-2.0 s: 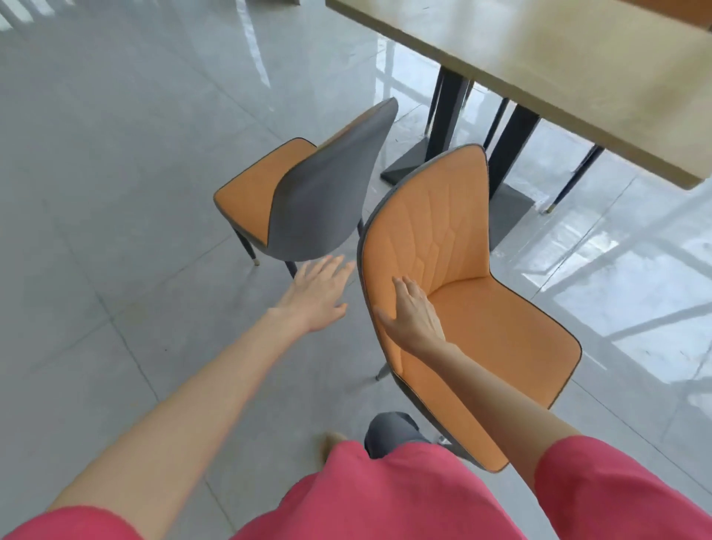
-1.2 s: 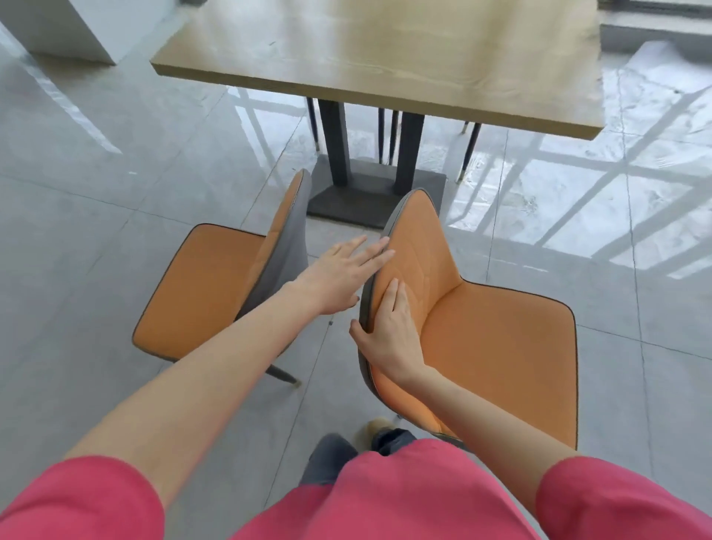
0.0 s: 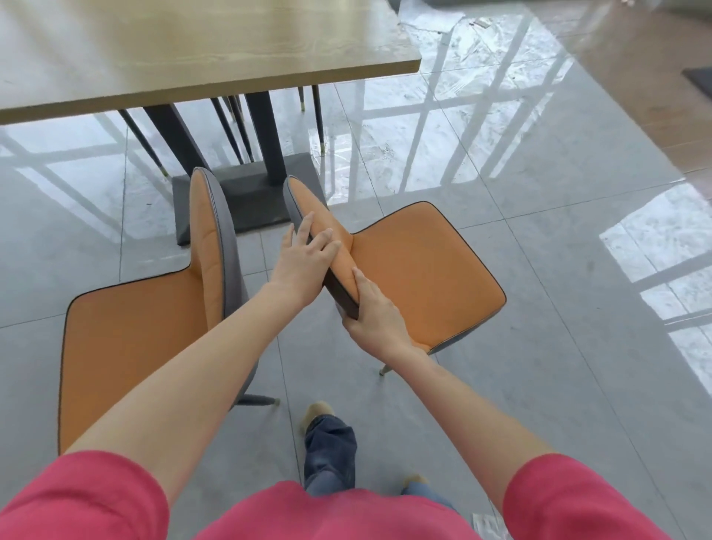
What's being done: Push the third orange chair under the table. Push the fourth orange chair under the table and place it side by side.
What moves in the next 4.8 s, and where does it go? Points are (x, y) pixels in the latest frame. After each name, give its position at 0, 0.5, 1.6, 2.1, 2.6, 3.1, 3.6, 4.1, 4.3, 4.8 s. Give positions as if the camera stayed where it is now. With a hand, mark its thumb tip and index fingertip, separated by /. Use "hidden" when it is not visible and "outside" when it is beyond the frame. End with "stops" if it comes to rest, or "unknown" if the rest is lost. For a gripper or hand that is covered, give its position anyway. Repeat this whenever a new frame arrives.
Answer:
orange chair with grey back: (389, 273) (384, 314) (361, 337) (337, 278) (316, 225) (306, 194) (302, 200) (301, 201) (302, 186) (302, 186)
left hand: (322, 263)/(337, 235) (393, 413)/(374, 382) (463, 500)/(450, 460) (400, 341)/(389, 312) (350, 223)/(340, 209) (334, 140)/(324, 139) (329, 166)/(323, 156) (319, 168)/(309, 143) (298, 162)/(279, 140) (233, 216)/(177, 200)
right hand: (344, 308)/(354, 264) (436, 450)/(409, 392) (510, 452)/(496, 431) (444, 318)/(432, 297) (386, 212)/(375, 202) (363, 139)/(352, 133) (362, 172)/(350, 152) (351, 167)/(334, 141) (336, 173)/(308, 132) (245, 209)/(192, 189)

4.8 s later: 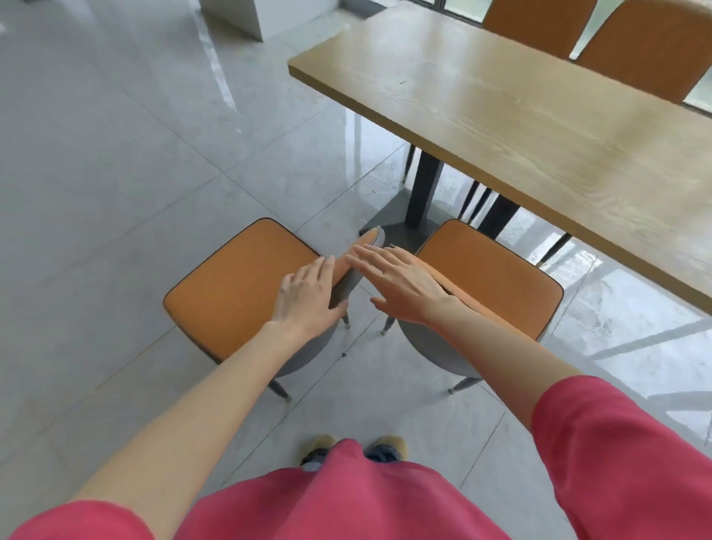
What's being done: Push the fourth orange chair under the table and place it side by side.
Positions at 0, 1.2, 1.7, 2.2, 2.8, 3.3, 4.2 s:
orange chair with grey back: (261, 295) (253, 259) (234, 223) (223, 200) (226, 164) (228, 166) (247, 214)
left hand: (349, 293)/(331, 246) (280, 249)/(273, 220) (188, 208)/(201, 197) (151, 183)/(166, 166) (160, 121)/(168, 105) (147, 130)/(166, 114) (119, 180)/(145, 174)
right hand: (366, 295)/(346, 248) (307, 223)/(302, 216) (251, 213)/(245, 201) (206, 183)/(204, 168) (207, 135)/(204, 118) (198, 144)/(200, 132) (144, 202)/(164, 199)

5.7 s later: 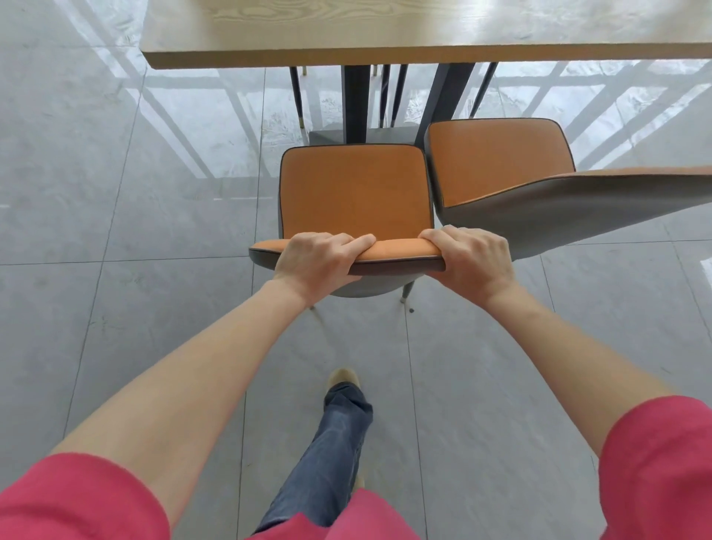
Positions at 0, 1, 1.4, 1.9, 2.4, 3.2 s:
orange chair with grey back: (354, 220) (378, 161) (402, 160) (425, 170) stops
left hand: (350, 278)/(359, 244) (358, 232)/(364, 202) (376, 216)/(368, 183) (482, 204)/(469, 179) (495, 196)/(489, 173) (495, 201)/(497, 180)
right hand: (425, 257)/(427, 238) (427, 217)/(425, 195) (443, 219)/(440, 184) (575, 196)/(569, 157) (586, 181)/(562, 173) (583, 182)/(559, 168)

